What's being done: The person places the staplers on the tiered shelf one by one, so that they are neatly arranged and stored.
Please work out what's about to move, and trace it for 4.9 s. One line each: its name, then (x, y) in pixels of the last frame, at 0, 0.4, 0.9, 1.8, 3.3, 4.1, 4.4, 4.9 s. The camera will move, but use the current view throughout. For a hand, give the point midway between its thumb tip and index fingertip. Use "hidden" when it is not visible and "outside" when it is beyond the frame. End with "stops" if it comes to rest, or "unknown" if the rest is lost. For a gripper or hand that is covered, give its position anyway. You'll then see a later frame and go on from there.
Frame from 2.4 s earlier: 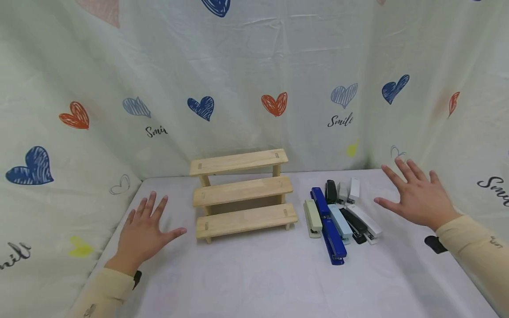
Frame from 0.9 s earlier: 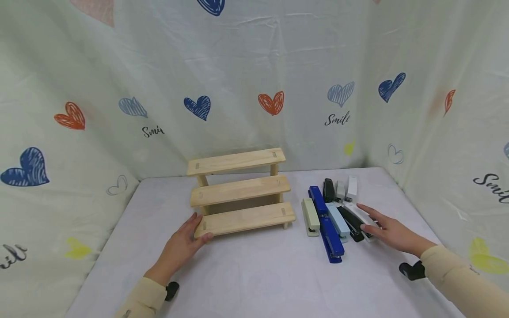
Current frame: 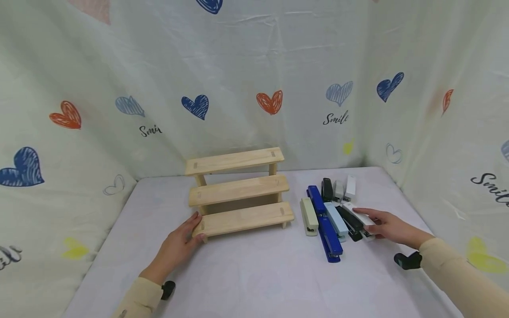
long white stapler: (359, 218) (361, 218) (361, 197) (254, 159) (212, 164) stops
right hand: (358, 222) (362, 221) (364, 200) (251, 156) (202, 154) (200, 154) (207, 153) (279, 159)

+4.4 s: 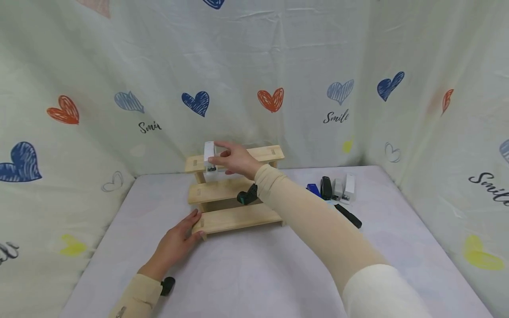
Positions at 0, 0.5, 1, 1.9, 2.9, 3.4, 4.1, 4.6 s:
right hand: (208, 150) (280, 157) (345, 191) (346, 215) stops

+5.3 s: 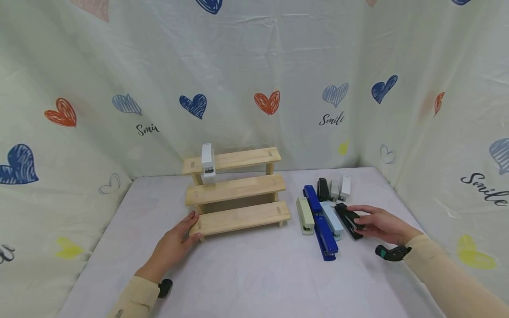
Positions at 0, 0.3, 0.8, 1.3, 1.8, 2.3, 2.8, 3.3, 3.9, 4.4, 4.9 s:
slim black stapler: (350, 221) (351, 215) (347, 206) (322, 183) (269, 160) (240, 156) (232, 160) stops
right hand: (348, 218) (351, 212) (348, 201) (325, 178) (270, 153) (237, 147) (225, 151) (223, 153) (224, 151) (281, 163) (338, 179)

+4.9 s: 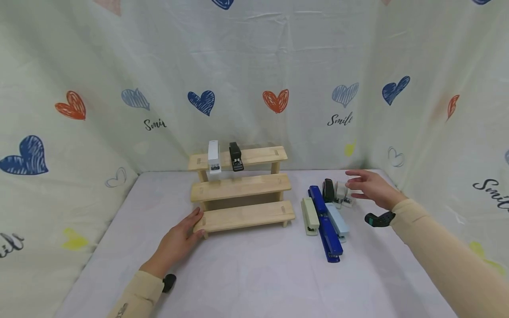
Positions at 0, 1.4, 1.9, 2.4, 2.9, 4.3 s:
chunky white stapler: (351, 191) (351, 191) (351, 191) (350, 192) (353, 192) (347, 169)
right hand: (345, 180) (353, 188) (353, 189) (354, 190) (358, 189) (350, 168)

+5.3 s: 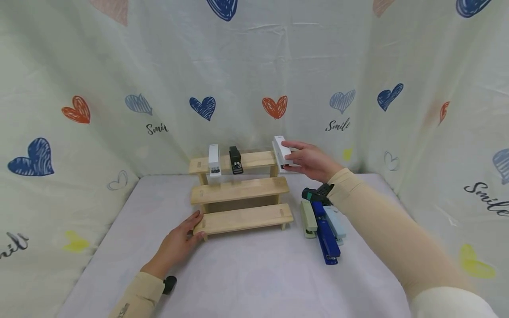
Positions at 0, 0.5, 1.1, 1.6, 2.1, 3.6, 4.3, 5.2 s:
chunky white stapler: (282, 154) (266, 155) stops
right hand: (282, 150) (263, 149) (259, 148) (259, 148) (259, 148) (332, 171) (339, 192) (338, 192)

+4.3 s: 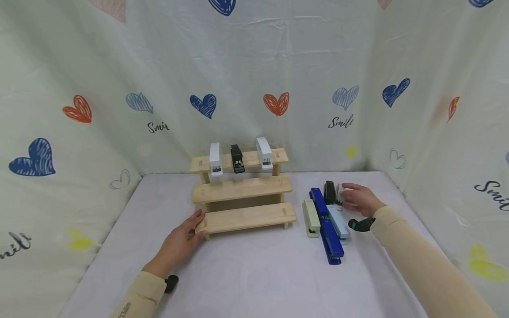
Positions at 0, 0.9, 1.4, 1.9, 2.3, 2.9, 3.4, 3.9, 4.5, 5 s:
small gray stapler: (340, 194) (340, 195) (340, 195) (340, 196) (341, 198) (346, 200) (350, 198) (346, 194) (328, 191) (292, 197)
right hand: (343, 190) (342, 191) (342, 191) (343, 191) (345, 193) (352, 193) (355, 194) (352, 190) (333, 187) (294, 193)

